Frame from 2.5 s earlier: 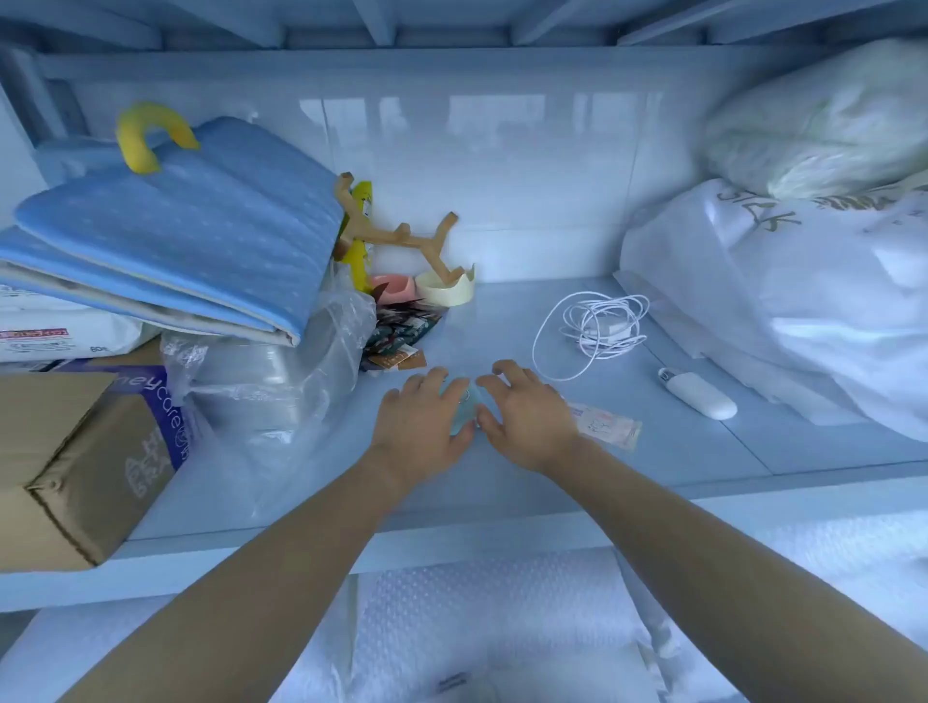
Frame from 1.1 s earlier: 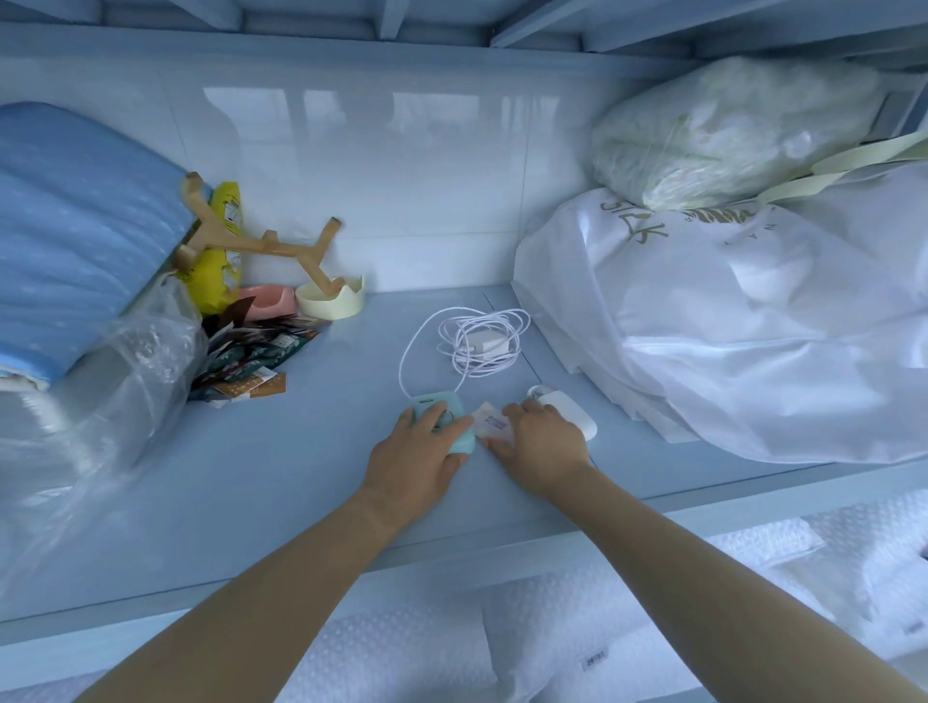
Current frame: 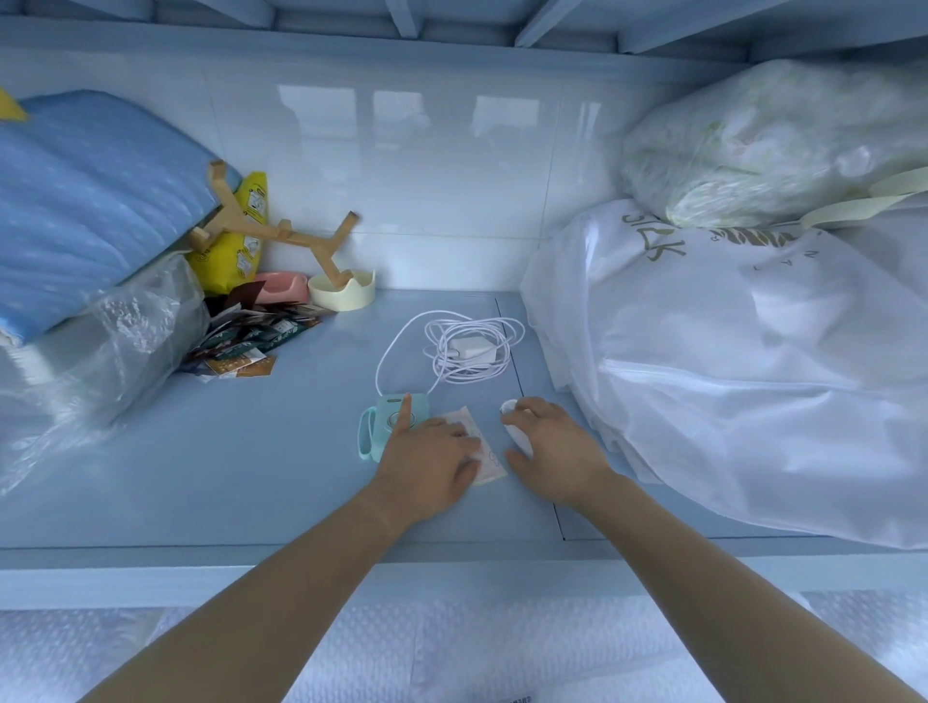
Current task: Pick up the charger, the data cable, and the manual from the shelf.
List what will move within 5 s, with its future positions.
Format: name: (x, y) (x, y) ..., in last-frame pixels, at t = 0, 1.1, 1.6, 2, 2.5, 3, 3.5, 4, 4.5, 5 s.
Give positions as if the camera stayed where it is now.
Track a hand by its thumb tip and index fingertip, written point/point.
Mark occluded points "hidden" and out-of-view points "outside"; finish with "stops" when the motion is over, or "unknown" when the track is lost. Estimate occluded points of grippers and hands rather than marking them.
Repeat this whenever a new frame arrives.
white charger with coiled cable: (468, 348) (468, 348) (468, 348) (468, 348) (468, 348) (473, 361) (484, 359) (479, 363) (476, 368) (428, 348)
small folded paper manual: (473, 444) (467, 438) (483, 413) (494, 434) (494, 434) (494, 434) (483, 419) (488, 420) (490, 415) (483, 407)
white oval device: (518, 429) (479, 428) (494, 408) (499, 416) (506, 426) (504, 420) (502, 415) (503, 413) (496, 412) (488, 404)
left hand: (478, 458)/(478, 451) (441, 440)/(435, 397) (453, 403)/(453, 362) (430, 397)/(433, 366) (423, 376)/(423, 336) (470, 390)/(458, 353) (481, 377)/(488, 338) (466, 376)/(472, 347) (472, 375)/(472, 357) (396, 357)/(430, 322)
right hand: (510, 446)/(500, 413) (450, 470)/(459, 420) (475, 428)/(481, 395) (462, 390)/(474, 340) (455, 386)/(467, 315) (469, 395)/(470, 352) (475, 428)/(492, 379) (484, 421)/(498, 384) (472, 432)/(495, 392) (474, 424)/(489, 400)

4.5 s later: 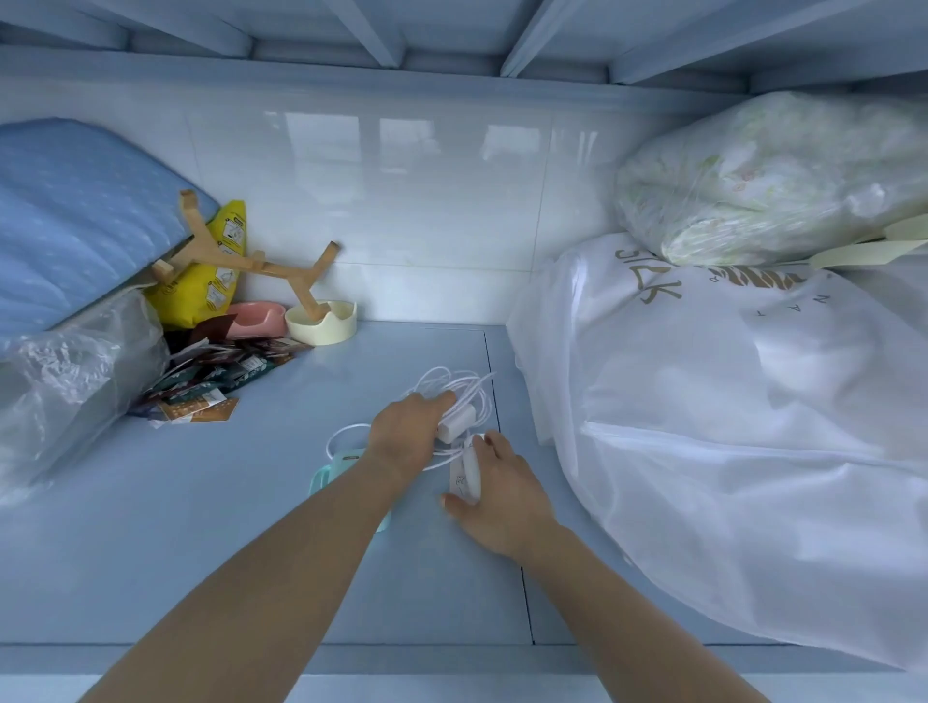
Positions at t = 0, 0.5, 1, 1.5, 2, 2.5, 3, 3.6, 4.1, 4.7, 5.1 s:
mint green power bank: (342, 478) (342, 478) (342, 478) (349, 502) (362, 496) (382, 483) (385, 477) (377, 488) (372, 498) (360, 498) (347, 502)
white charger with coiled cable: (454, 415) (398, 396) (352, 430) (363, 422) (369, 417) (373, 410) (373, 410) (371, 415) (383, 420) (394, 421) (397, 423)
small folded paper manual: (460, 478) (452, 469) (405, 485) (396, 492) (399, 481) (413, 472) (413, 477) (413, 483) (410, 490) (405, 498) (400, 497)
white oval device: (471, 470) (463, 460) (425, 475) (426, 486) (423, 481) (430, 468) (431, 474) (426, 481) (423, 482) (430, 487) (432, 493)
left hand: (446, 426)/(448, 404) (354, 412)/(395, 372) (335, 478)/(338, 422) (370, 534)/(349, 421) (372, 519)/(396, 430) (376, 503)/(382, 453) (393, 505)/(393, 453) (362, 519)/(366, 478) (372, 516)/(381, 475) (343, 516)/(369, 485) (339, 517)/(370, 480)
right hand: (440, 495)/(470, 447) (443, 486)/(462, 456) (402, 494)/(412, 473) (395, 515)/(407, 462) (417, 508)/(409, 469) (432, 482)/(418, 454) (423, 489)/(419, 462) (427, 509)/(422, 463) (385, 509)/(390, 444) (406, 519)/(417, 465) (395, 537)/(417, 458)

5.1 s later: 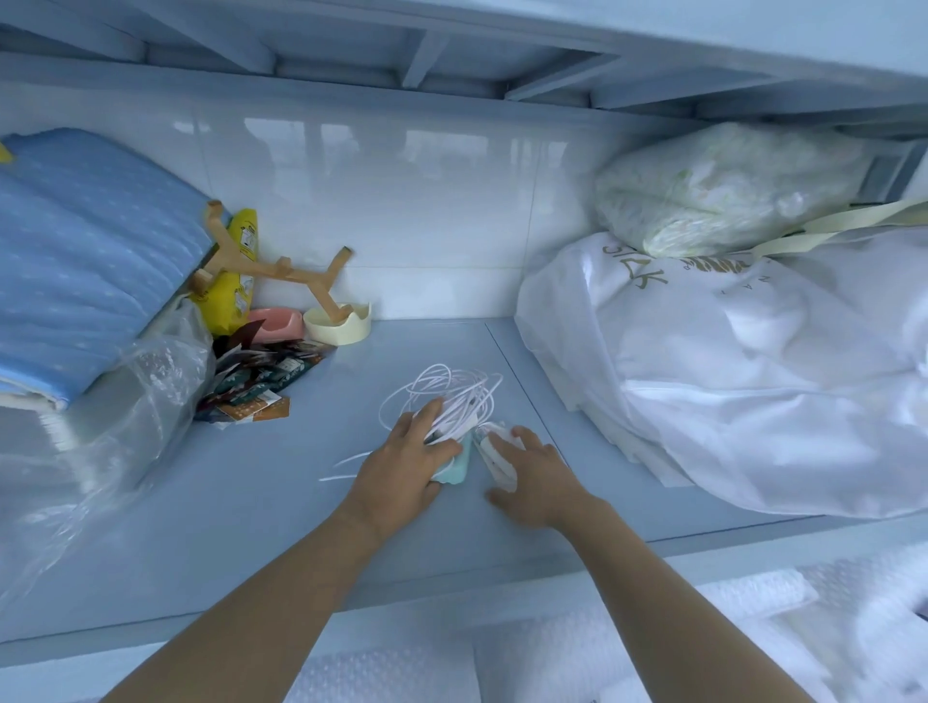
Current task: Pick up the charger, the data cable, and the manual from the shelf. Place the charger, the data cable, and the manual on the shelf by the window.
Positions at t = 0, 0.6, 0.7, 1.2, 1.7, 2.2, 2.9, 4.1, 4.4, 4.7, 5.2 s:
mint green power bank: (452, 462) (449, 466) (449, 465) (445, 466) (458, 494) (731, 662) hidden hidden hidden hidden hidden
white charger with coiled cable: (452, 403) (448, 409) (448, 409) (448, 405) (464, 431) (765, 562) hidden hidden hidden hidden hidden
small folded paper manual: (489, 455) (480, 464) (480, 462) (539, 509) (628, 581) (777, 701) hidden hidden hidden hidden hidden
white oval device: (499, 455) (490, 457) (488, 457) (480, 449) (501, 473) (794, 661) hidden hidden hidden hidden hidden
left hand: (434, 480)/(456, 447) (428, 482)/(454, 446) (428, 481)/(454, 447) (424, 481)/(450, 449) (435, 517)/(469, 483) (670, 667)/(739, 648) unknown
right hand: (484, 491)/(486, 426) (471, 484)/(478, 427) (460, 483)/(475, 426) (490, 478)/(485, 448) (529, 508)/(508, 443) outside/(779, 615) unknown

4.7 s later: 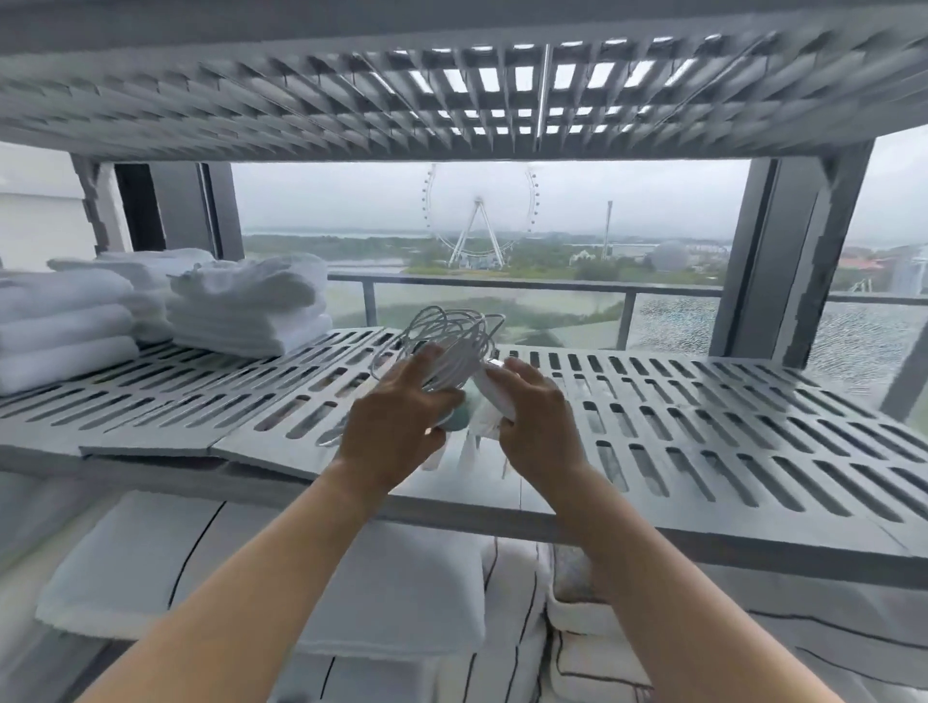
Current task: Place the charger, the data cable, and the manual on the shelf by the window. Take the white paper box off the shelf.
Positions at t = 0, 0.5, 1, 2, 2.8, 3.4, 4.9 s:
mint green power bank: (454, 415) (475, 419) (468, 414) (473, 407) hidden hidden hidden
small folded paper manual: (487, 417) (499, 433) (488, 417) (519, 428) hidden hidden hidden
white oval device: (494, 390) (503, 414) (501, 405) (522, 412) hidden hidden hidden
left hand: (434, 435)/(455, 405) (488, 433)/(475, 404) (472, 423)/(478, 391) (379, 441)/(364, 411) unknown
right hand: (520, 418)/(482, 365) (510, 432)/(502, 405) (493, 424)/(504, 405) (381, 441)/(376, 407) unknown

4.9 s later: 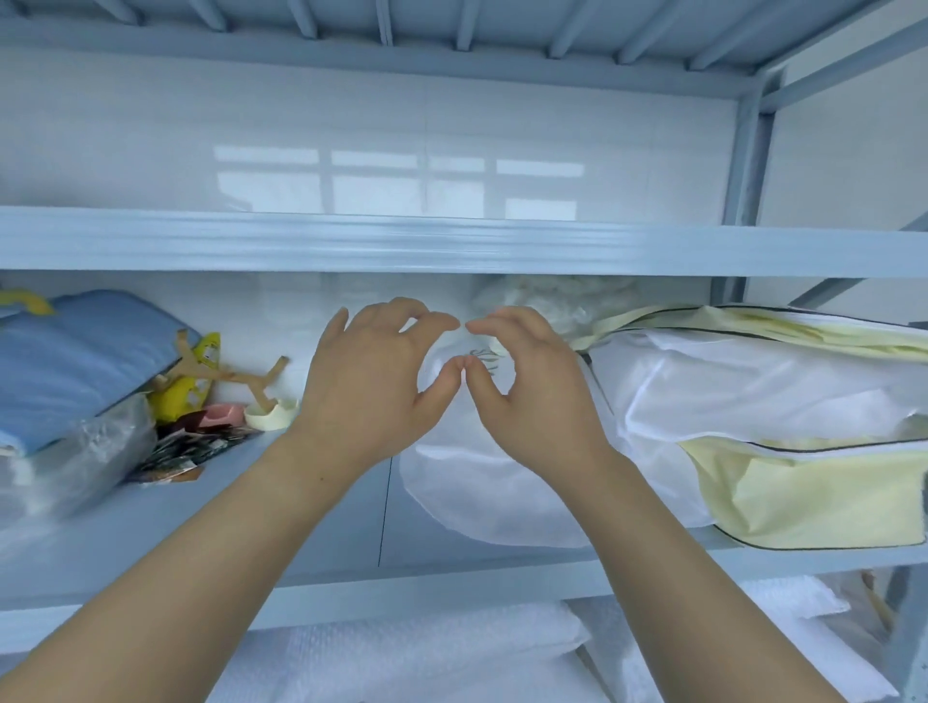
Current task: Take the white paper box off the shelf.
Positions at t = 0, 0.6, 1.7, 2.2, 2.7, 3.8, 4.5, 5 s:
left hand: (459, 355)/(451, 324) (158, 269)/(179, 237) outside outside outside outside outside outside
right hand: (468, 357)/(466, 327) (183, 261)/(195, 234) outside outside outside outside outside outside

